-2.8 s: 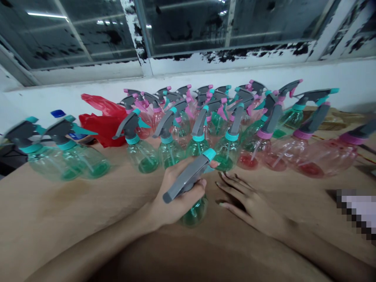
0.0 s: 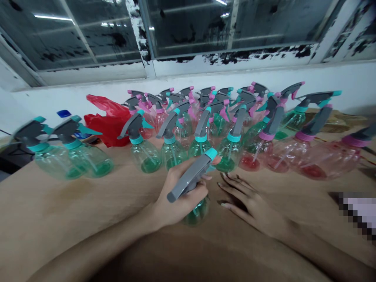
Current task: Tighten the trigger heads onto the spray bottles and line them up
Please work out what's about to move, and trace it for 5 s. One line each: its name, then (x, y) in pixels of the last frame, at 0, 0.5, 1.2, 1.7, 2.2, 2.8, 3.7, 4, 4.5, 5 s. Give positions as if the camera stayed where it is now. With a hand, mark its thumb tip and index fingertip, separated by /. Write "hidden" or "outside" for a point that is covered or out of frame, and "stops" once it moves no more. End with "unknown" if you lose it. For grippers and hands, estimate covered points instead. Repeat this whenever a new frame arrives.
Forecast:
left hand: (203, 184)/(216, 164) (203, 183)/(218, 161) (210, 182)/(218, 163) (212, 181)/(218, 167) (213, 182)/(215, 175) (208, 177)/(216, 166) (200, 183)/(216, 162) (199, 184)/(217, 162) (198, 185)/(219, 168) (198, 185)/(209, 182)

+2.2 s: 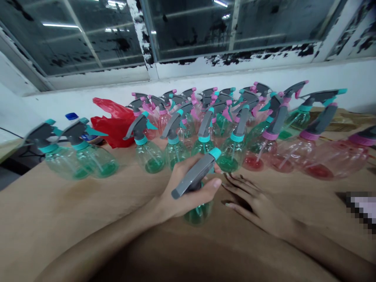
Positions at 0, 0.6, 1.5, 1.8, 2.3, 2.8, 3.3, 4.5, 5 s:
green spray bottle with grey and teal trigger: (196, 189) (196, 187) (197, 188) (197, 189) (196, 190) (195, 189) (196, 185) (195, 185) (130, 190)
left hand: (217, 181)/(219, 174) (212, 176)/(220, 166) (204, 182)/(220, 161) (203, 184)/(220, 161) (202, 184)/(223, 167) (202, 184)/(213, 181) (207, 175)/(217, 160) (212, 180)/(210, 160) (140, 180)/(139, 172)

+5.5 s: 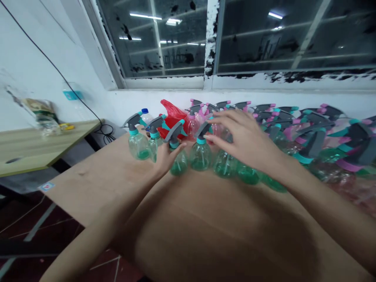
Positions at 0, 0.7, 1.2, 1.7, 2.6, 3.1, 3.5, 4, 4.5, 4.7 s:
green spray bottle with grey and teal trigger: (176, 150) (178, 145) (178, 139) stops
green spray bottle with grey and teal trigger: (201, 146) (201, 147) (200, 147) (203, 185) (251, 208) (255, 201) (249, 206) (256, 207) (256, 202) (255, 203)
left hand: (185, 144)/(180, 146) (188, 139)/(182, 136) (176, 163)/(171, 146) (212, 195)/(204, 174) (318, 227)/(311, 191) (298, 198)/(306, 180) (269, 202)/(285, 191) (284, 203)/(306, 205) (291, 200)/(309, 185) (288, 199)/(306, 184)
right hand: (211, 137)/(209, 123) (190, 135)/(201, 137) (186, 138)/(198, 138) (188, 174)/(194, 161) (254, 270)/(243, 194) (277, 238)/(263, 201) (276, 234)/(263, 204) stops

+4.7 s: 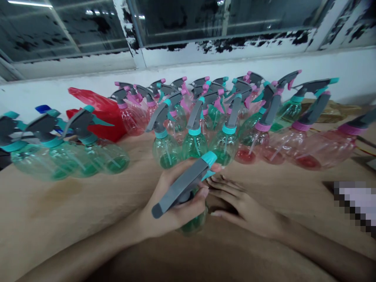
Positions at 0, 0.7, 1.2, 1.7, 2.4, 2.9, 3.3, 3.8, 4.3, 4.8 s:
left hand: (205, 190)/(220, 167) (206, 191)/(218, 168) (203, 189)/(220, 180) (196, 194)/(205, 196) (198, 193)/(218, 179) (197, 194)/(217, 178) (195, 194)/(217, 177) (195, 197)/(209, 191) unknown

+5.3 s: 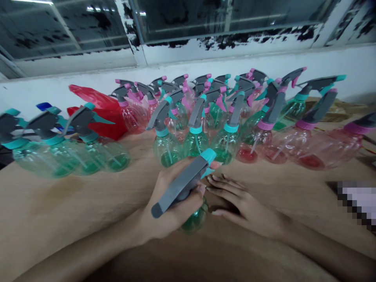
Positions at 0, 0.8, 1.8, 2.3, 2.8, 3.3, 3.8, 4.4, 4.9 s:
left hand: (202, 189)/(217, 170) (202, 189)/(218, 172) (200, 186)/(211, 169) (199, 186)/(212, 168) (199, 183)/(211, 169) (199, 184)/(208, 177) (195, 191)/(207, 184) (199, 184)/(214, 164) (199, 182)/(212, 163)

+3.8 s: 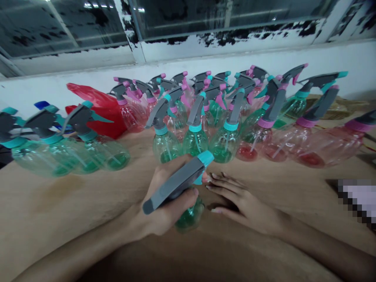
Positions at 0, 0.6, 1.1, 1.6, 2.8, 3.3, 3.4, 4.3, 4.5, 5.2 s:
green spray bottle with grey and teal trigger: (184, 196) (184, 191) (184, 190) (184, 190) (183, 194) (184, 189) (184, 190) (119, 178) (121, 160) (126, 144)
left hand: (194, 189)/(206, 182) (198, 182)/(213, 163) (198, 180)/(211, 161) (198, 181)/(214, 163) (194, 184)/(203, 180) (196, 179)/(210, 163) (196, 178)/(207, 161) (136, 175)/(130, 167) (134, 157)/(127, 153) (141, 141)/(130, 132)
right hand: (218, 212)/(206, 187) (218, 211)/(206, 186) (218, 211)/(206, 186) (217, 211)/(207, 186) (217, 211)/(207, 187) (218, 211)/(207, 187) (218, 211)/(207, 187) (211, 202)/(203, 183) (187, 178)/(184, 159) (154, 151)/(170, 126)

